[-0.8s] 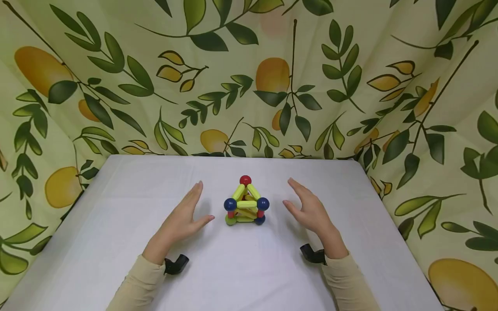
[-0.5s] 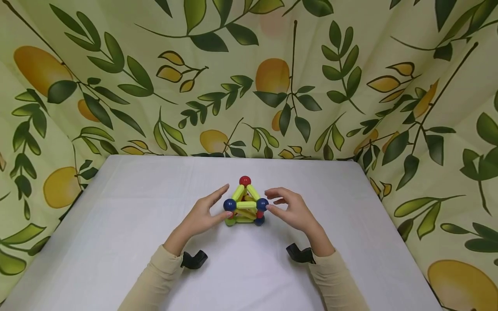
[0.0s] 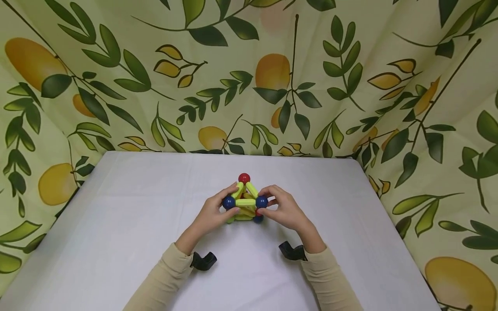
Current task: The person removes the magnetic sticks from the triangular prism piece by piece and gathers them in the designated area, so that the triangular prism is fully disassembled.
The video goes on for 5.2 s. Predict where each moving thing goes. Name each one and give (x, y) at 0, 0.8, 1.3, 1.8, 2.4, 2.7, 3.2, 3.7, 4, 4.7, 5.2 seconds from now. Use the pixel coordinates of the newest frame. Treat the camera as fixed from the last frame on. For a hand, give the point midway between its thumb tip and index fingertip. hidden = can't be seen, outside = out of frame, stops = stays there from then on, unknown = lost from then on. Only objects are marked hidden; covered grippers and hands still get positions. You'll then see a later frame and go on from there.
blue magnetic ball: (261, 202) (262, 201) (262, 201) (268, 199) (266, 197) (271, 195) (276, 193) (280, 192) (281, 191) (285, 185) (282, 187)
right hand: (260, 205) (261, 203) (260, 204) (265, 200) (266, 198) (271, 194) (276, 192) (281, 191) (281, 190) (286, 185) (285, 185)

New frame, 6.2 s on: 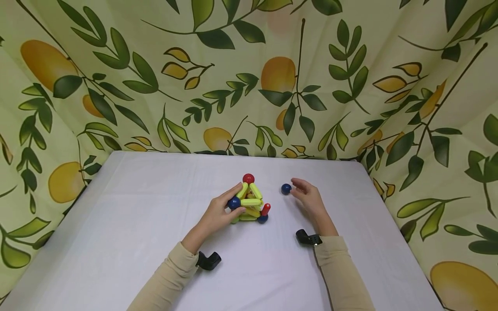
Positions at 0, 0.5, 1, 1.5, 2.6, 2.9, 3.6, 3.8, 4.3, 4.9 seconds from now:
short lime green magnetic stick: (251, 202) (251, 202) (251, 202) (251, 202) (251, 203) (251, 202) (252, 199) (261, 191) (281, 185) (298, 183)
right hand: (294, 186) (288, 185) (275, 192) (265, 199) (256, 204) (256, 204) (259, 201) (269, 195) (288, 187) (307, 184)

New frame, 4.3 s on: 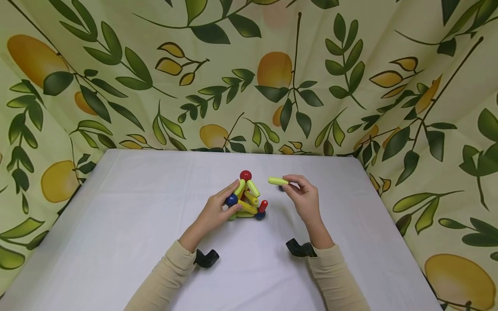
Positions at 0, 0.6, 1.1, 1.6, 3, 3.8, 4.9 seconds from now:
short lime green magnetic stick: (279, 181) (295, 179) (301, 185) (300, 192) stops
right hand: (286, 183) (304, 180) (309, 186) (308, 190) (307, 191) (306, 187) (270, 191)

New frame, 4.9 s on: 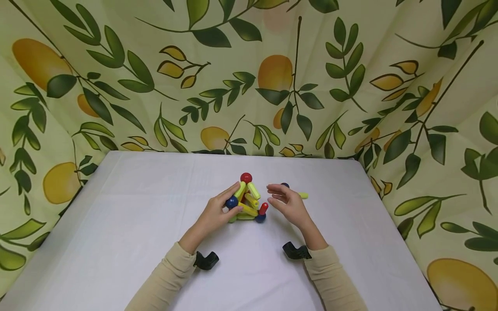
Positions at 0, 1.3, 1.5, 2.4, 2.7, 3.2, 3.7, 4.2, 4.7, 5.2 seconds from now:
short lime green magnetic stick: (254, 191) (254, 190) (255, 189) (261, 187) (272, 188) (290, 186) (302, 190) (302, 198) stops
right hand: (271, 194) (257, 193) (258, 192) (267, 189) (279, 190) (298, 188) (309, 191) (308, 198) (308, 200) (311, 202)

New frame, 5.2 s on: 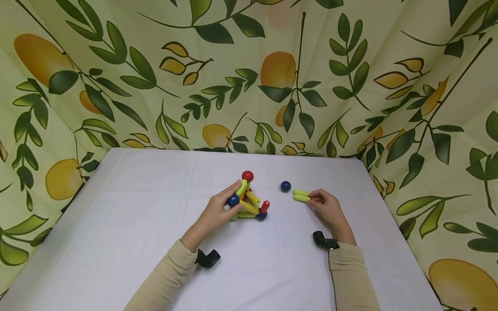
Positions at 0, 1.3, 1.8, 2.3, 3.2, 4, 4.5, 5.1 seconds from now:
short red magnetic stick: (265, 206) (265, 206) (265, 207) (266, 207) (279, 196) (301, 202) stops
right hand: (313, 200) (277, 198) (265, 206) (267, 207) (285, 194) (307, 201) (310, 204) (312, 205)

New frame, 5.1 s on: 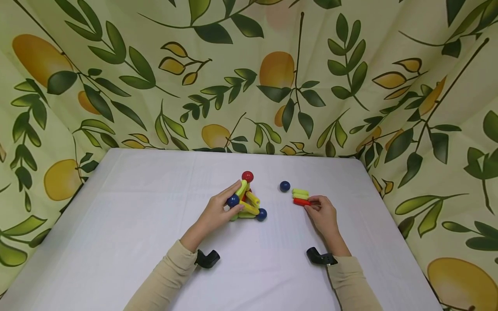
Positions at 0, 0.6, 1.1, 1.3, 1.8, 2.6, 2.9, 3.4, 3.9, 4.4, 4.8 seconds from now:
long yellow magnetic stick: (252, 198) (252, 198) (252, 198) (252, 198) (252, 198) (254, 197) (255, 197) (258, 196) (266, 189) (297, 182) (319, 185)
right hand: (311, 204) (314, 199) (303, 198) (293, 199) (268, 200) (254, 200) (257, 200) (262, 198) (274, 190) (309, 181) (331, 184)

